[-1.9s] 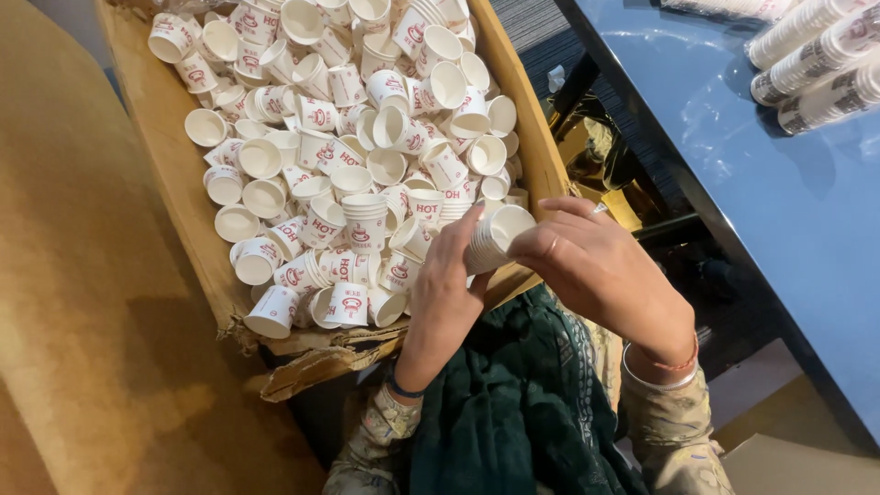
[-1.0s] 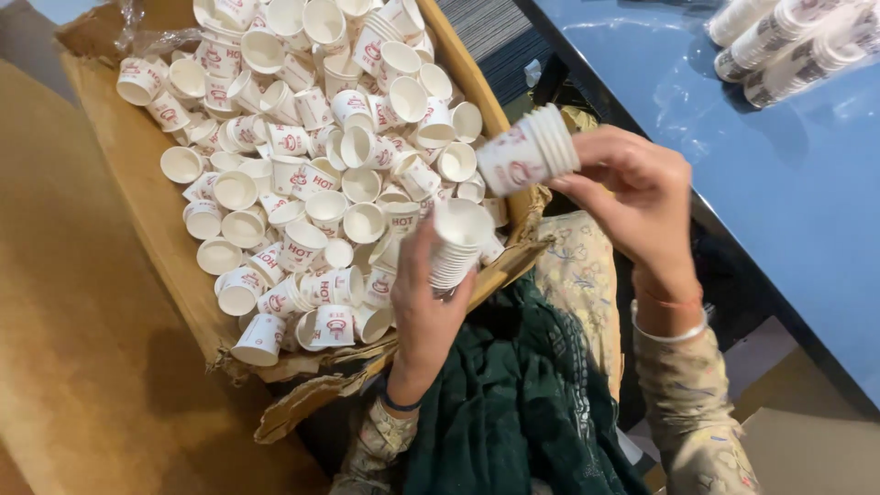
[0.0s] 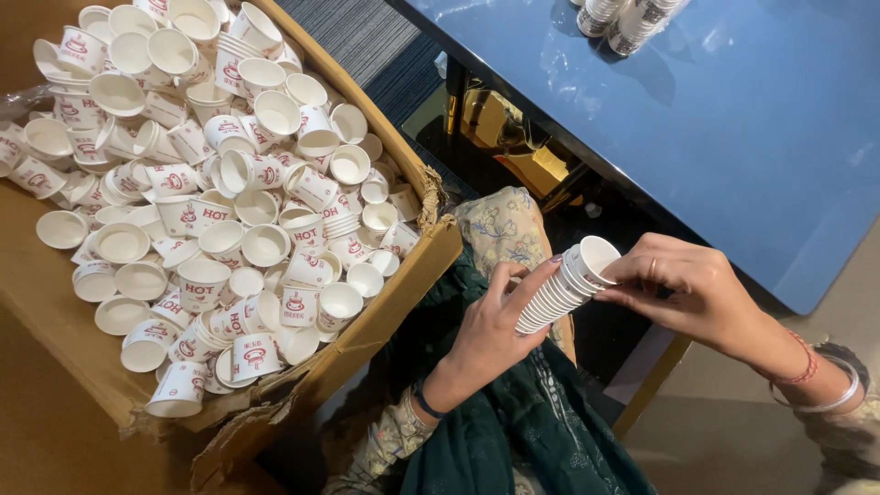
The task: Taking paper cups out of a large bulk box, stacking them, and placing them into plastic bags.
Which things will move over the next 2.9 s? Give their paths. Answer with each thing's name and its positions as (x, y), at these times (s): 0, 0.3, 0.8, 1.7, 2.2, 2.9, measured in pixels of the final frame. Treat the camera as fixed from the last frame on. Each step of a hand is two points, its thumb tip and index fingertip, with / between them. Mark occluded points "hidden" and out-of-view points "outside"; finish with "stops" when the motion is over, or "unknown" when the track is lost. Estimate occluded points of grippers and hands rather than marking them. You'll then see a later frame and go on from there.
tall stack of paper cups: (565, 286) (568, 291) (553, 300) (475, 308) (473, 284) (498, 284)
few nested paper cups: (349, 165) (349, 165) (349, 165) (350, 144) (483, 246) (518, 266)
left hand: (549, 324)/(553, 261) (550, 326)/(559, 266) (544, 330)/(539, 255) (493, 326)/(465, 283) (497, 308)/(468, 266) (501, 314)/(468, 264)
right hand: (607, 301)/(607, 280) (607, 307)/(606, 288) (597, 307)/(579, 288) (372, 163)/(382, 157) (528, 262)/(510, 241) (538, 303)/(533, 276)

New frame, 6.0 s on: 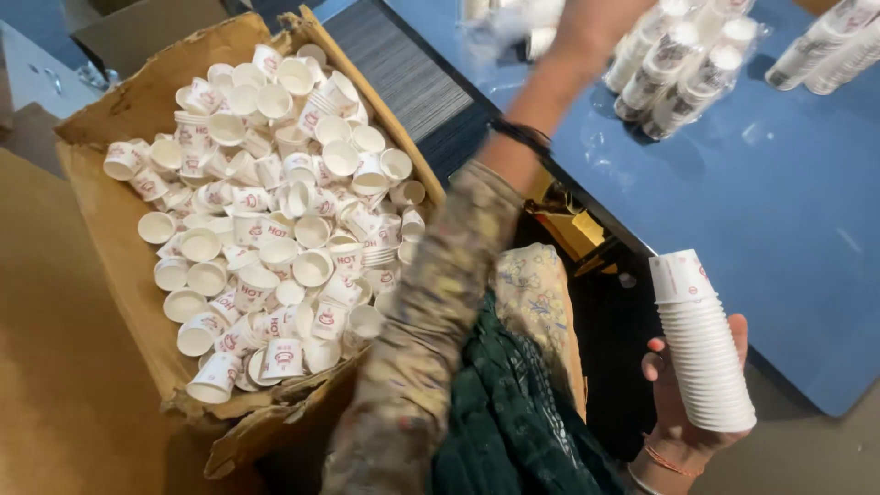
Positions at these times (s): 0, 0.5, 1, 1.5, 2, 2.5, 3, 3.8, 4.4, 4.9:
tall stack of paper cups: (703, 344) (676, 334) (616, 332) (652, 360) (570, 336) (571, 334) (574, 332) (580, 331) (566, 323) (563, 314)
clear plastic sleeve bag: (502, 34) (524, 242) (488, 291) (512, 281) (516, 262) (514, 262) (516, 262) (519, 263) (512, 258) (532, 248)
left hand: (706, 16)/outside (549, 256)/(561, 199) (488, 314)/(493, 292) (512, 302)/(517, 299) (515, 302)/(516, 295) (516, 297)/(522, 293) (517, 299)/(522, 294) (518, 298)/(522, 294) (525, 305)/(528, 298) (536, 316)/(543, 311)
right hand: (750, 357)/(720, 310) (719, 401)/(706, 332) (646, 367)/(638, 315) (694, 391)/(678, 343) (593, 353)/(576, 312) (605, 351)/(582, 317) (607, 350)/(582, 315) (614, 329)/(580, 303) (595, 342)/(574, 300) (565, 334)/(582, 304)

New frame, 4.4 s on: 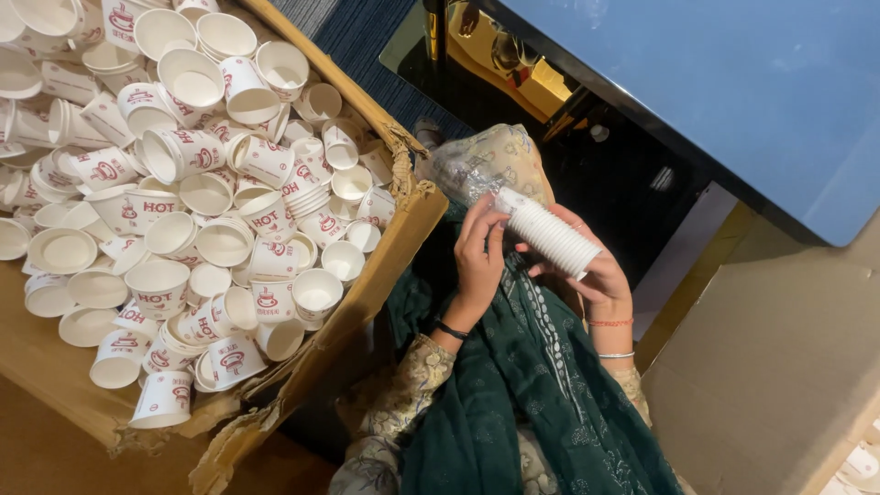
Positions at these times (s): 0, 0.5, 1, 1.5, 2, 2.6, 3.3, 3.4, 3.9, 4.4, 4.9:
tall stack of paper cups: (547, 234) (543, 224) (542, 208) (541, 226) (532, 211) (535, 200) (592, 203) (592, 203) (592, 203) (592, 203) hidden
clear plastic sleeve bag: (474, 172) (495, 154) (519, 164) (522, 218) (519, 203) (536, 187) (590, 255) (600, 274) (506, 193) (470, 198) (494, 196)
left hand: (499, 222)/(501, 214) (513, 233)/(520, 225) (539, 248)/(545, 243) (554, 256)/(552, 251) (539, 237)/(532, 233) (528, 239)/(514, 238) (599, 298)/(567, 230) (579, 300)/(563, 219) (501, 237)/(505, 226) (487, 252)/(486, 236) (495, 231)/(518, 226)
right hand: (583, 246)/(552, 203) (548, 244)/(562, 206) (553, 238)/(567, 208) (573, 234)/(580, 222) (572, 223)/(579, 216) (561, 231)/(573, 216) (616, 245)/(623, 239) (624, 251)/(629, 247) (625, 176)/(587, 155) (693, 209)/(653, 178) (593, 201)/(568, 183)

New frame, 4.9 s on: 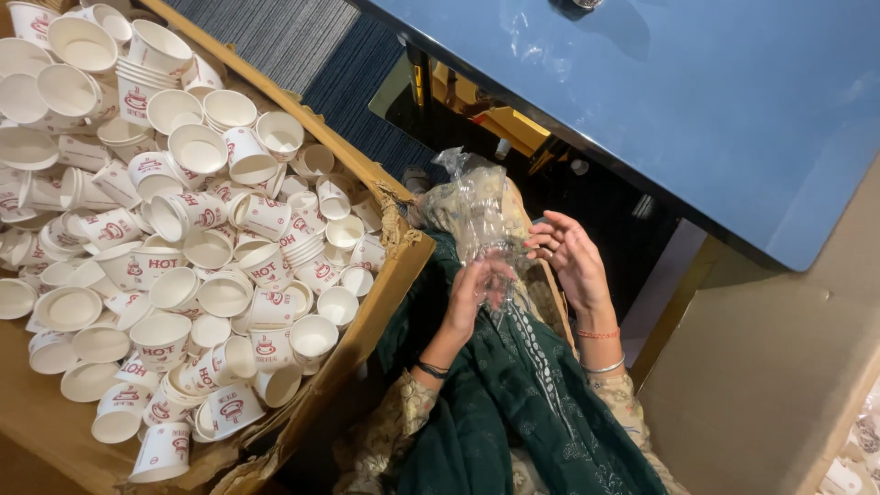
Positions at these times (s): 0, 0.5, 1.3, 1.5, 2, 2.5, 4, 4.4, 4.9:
clear plastic sleeve bag: (480, 227) (471, 136) (796, 144) outside (808, 227) (722, 160) (831, 240) (611, 188) (424, 120)
left hand: (483, 260)/(506, 254) (531, 226)/(514, 181) (620, 220)/(653, 152) (647, 214)/(689, 146) (625, 220)/(656, 163) (580, 214)/(592, 170) outside (597, 82)/(588, 54) (504, 269)/(508, 244)
right hand: (573, 228)/(549, 211) (553, 234)/(566, 224) (729, 222)/(732, 221) (778, 226)/(776, 232) (838, 311)/outside (730, 219)/(873, 199) (725, 336)/(791, 310) (619, 249)/(620, 245) (494, 183)/(497, 148)

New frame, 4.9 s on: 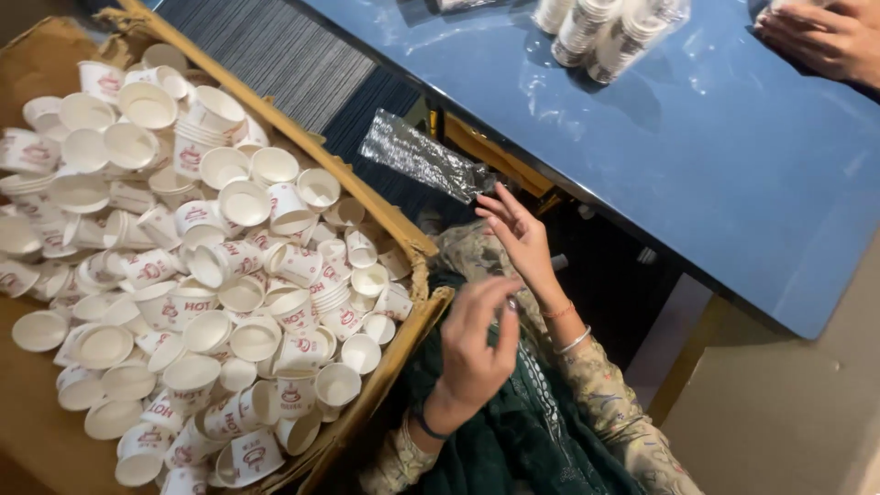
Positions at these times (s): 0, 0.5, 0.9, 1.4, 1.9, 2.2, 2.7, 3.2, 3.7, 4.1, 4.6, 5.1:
small stack of printed paper cups: hidden hidden hidden hidden hidden hidden (372, 326) (372, 326) (373, 340) (311, 372) (318, 375) (351, 353)
nested printed paper cups: hidden hidden hidden hidden hidden hidden (323, 357) (323, 357) (323, 357) (323, 357) (341, 327) (334, 365)
left hand: (507, 304)/(510, 281) (461, 377)/(467, 365) (283, 447)/(267, 427) (210, 407)/(132, 400) (248, 379)/(203, 363) (271, 390)/(219, 360) (342, 426)/(263, 388) (377, 397)/(348, 373) (369, 376)/(321, 349) (350, 356)/(308, 341) (348, 364)/(311, 338) (387, 347)/(343, 306)
right hand: (494, 219)/(498, 186) (502, 229)/(493, 220) (373, 213)/(356, 194) (169, 159)/(181, 133) (238, 282)/(220, 247) (278, 301)/(248, 290) (407, 250)/(372, 241) (460, 305)/(442, 289) (398, 309)/(384, 301) (372, 334)/(384, 304) (400, 308)/(396, 301) (382, 352)/(387, 340)

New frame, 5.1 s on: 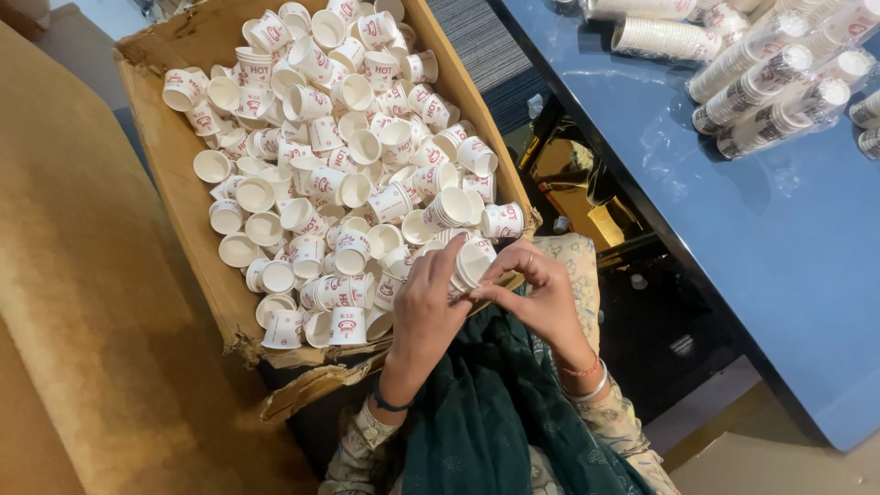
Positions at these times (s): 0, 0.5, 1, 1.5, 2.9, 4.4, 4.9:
small stack of printed paper cups: (463, 271) (383, 270) (404, 294) (442, 277) (455, 281) (437, 289) (442, 286)
white paper cup: hidden (439, 289) (447, 276) (456, 260) hidden hidden hidden
left hand: (473, 290)/(459, 235) (421, 264)/(376, 242) (433, 291)/(404, 263) (466, 291)/(418, 232) (472, 288)/(448, 253) (451, 286)/(436, 263) (453, 284)/(438, 263)
right hand: (476, 289)/(487, 279) (462, 300)/(436, 283) (479, 292)/(473, 283) (479, 280)/(478, 271) outside outside outside

